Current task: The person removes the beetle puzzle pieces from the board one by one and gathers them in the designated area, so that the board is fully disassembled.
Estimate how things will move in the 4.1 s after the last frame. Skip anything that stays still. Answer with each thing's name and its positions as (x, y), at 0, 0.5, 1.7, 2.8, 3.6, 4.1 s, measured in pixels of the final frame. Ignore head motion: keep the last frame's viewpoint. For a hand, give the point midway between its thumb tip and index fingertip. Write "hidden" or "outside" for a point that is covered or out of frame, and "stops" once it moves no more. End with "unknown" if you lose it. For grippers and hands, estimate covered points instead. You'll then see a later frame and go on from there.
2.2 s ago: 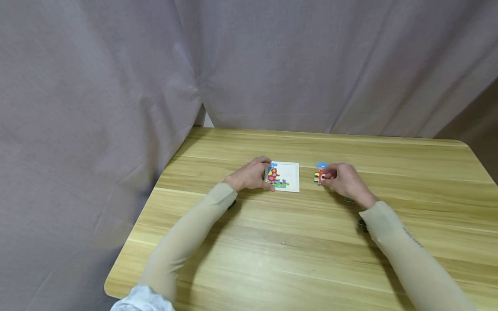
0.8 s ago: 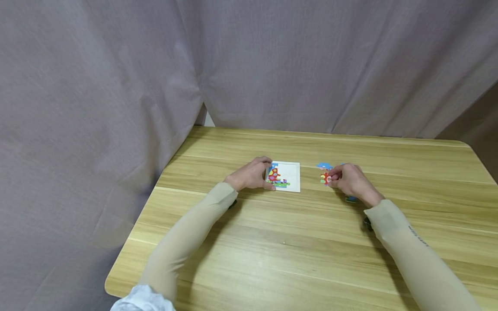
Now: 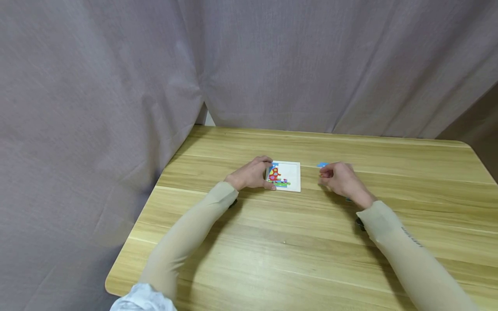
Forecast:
green and purple edge puzzle piece: (283, 183) (283, 183) (282, 183) (281, 182) (298, 182) (317, 187)
right hand: (326, 177) (304, 181) (292, 184) (292, 182) (310, 184) (329, 189)

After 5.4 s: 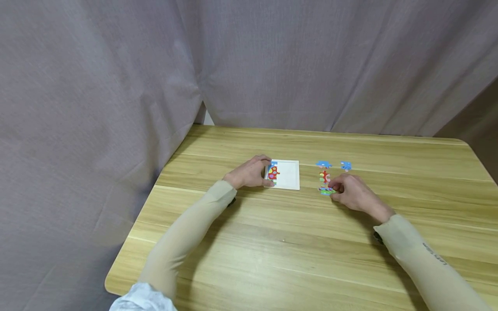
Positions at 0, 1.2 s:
right hand: (337, 192) (291, 171)

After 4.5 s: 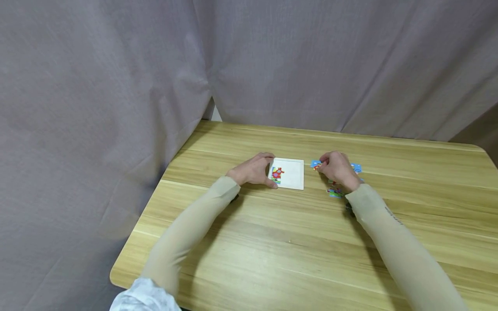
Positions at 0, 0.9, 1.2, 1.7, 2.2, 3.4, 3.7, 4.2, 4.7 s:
red spotted edge puzzle piece: (279, 173) (279, 173) (279, 173) (279, 173) (277, 172) (278, 171) (277, 172) (278, 170) (295, 171)
right hand: (326, 164) (313, 165) (300, 169) (291, 172) (291, 172) (293, 172) (292, 171) (291, 169) (307, 171)

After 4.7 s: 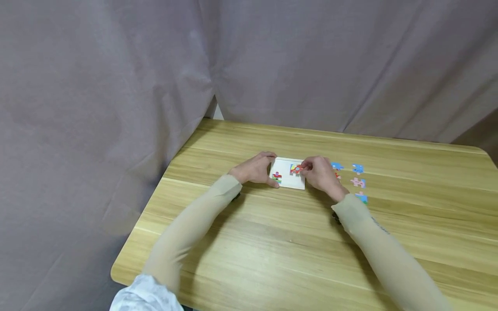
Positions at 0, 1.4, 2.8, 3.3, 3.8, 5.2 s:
red spotted edge puzzle piece: (296, 170) (318, 175) stops
green and pink corner puzzle piece: (277, 178) (277, 178) (278, 177) (278, 176) (278, 176) (308, 183)
right hand: (309, 171) (330, 178) (290, 178) (288, 180) (287, 179) (319, 187)

